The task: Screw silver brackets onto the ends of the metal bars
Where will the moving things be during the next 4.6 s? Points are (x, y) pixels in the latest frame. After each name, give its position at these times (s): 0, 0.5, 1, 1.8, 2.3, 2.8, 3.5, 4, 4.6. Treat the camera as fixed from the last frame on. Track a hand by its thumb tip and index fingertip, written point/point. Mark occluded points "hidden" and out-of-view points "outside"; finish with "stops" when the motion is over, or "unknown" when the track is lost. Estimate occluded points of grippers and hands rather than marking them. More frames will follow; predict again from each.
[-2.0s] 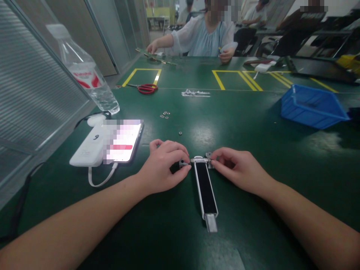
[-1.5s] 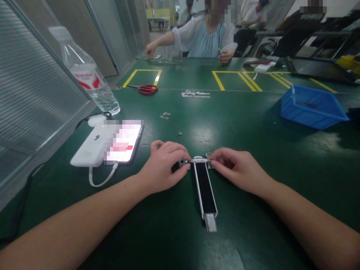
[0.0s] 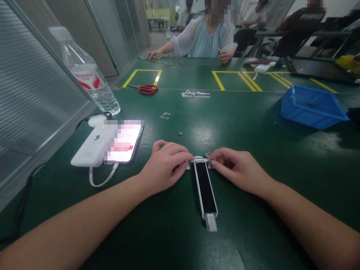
small metal nut: (181, 133) (181, 133) hidden hidden (208, 169) (218, 149) (211, 158) stops
left hand: (185, 162)/(193, 162) (192, 165)/(190, 167) (179, 148)/(186, 135) (194, 165)/(205, 160) (202, 174)/(213, 170) (192, 164)/(201, 161) stops
right hand: (212, 163)/(211, 164) (212, 163)/(210, 164) (214, 159)/(211, 160) (214, 165)/(209, 161) (207, 174)/(207, 165) (219, 154)/(214, 148) (213, 162)/(214, 164) (212, 163)/(208, 160) (212, 163)/(208, 161)

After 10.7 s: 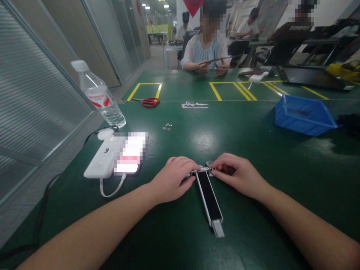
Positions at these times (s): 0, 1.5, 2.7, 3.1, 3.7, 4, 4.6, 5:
left hand: (193, 178)/(202, 172) (193, 177)/(202, 173) (193, 178)/(202, 174) (193, 178)/(201, 173) (194, 178)/(202, 174) (195, 179)/(201, 173) (192, 176)/(198, 171) (187, 173)/(193, 172)

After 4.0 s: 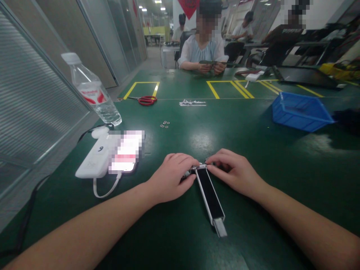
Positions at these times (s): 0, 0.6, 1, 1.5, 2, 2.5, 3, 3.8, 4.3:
white metal bar with black strip: (210, 197) (210, 196) (210, 196) (211, 196) (211, 196) (212, 185) (359, 162) outside outside
silver bracket: (187, 173) (185, 172) (187, 171) (188, 171) (186, 171) (186, 171) (306, 141) (359, 172) (348, 170)
silver bracket: (210, 163) (211, 165) (211, 165) (211, 165) (212, 164) (208, 157) (348, 136) outside hidden
left hand: (194, 176)/(200, 170) (191, 173)/(197, 168) (186, 170)/(192, 169) (186, 169)/(194, 170) (185, 172)/(193, 168) (177, 164)/(184, 153) (178, 163)/(187, 157) (183, 166)/(191, 168) (184, 167)/(191, 169)
right hand: (208, 167)/(206, 167) (213, 165)/(211, 166) (212, 165)/(210, 167) (212, 165)/(212, 168) (213, 166)/(212, 165) (209, 190)/(210, 176) (345, 167)/outside outside outside

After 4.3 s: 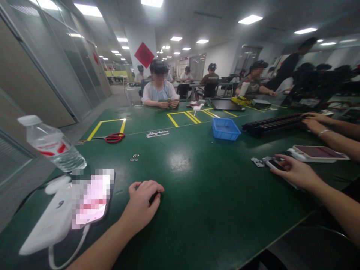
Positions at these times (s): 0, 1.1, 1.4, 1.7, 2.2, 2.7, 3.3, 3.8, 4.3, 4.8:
white metal bar with black strip: (281, 170) (282, 164) (282, 165) (281, 164) (281, 163) (283, 161) (280, 159) (281, 162) stops
silver bracket: (258, 162) (259, 156) (259, 156) (259, 156) (259, 156) (264, 161) stops
right hand: (270, 167)/(274, 158) (270, 160)/(276, 157) (269, 159)/(274, 156) (269, 159)/(274, 156) (268, 158)/(272, 153) (276, 164)/(267, 157) (278, 167)/(264, 158) (279, 166)/(268, 158) (280, 167)/(269, 159) (281, 170)/(267, 160)

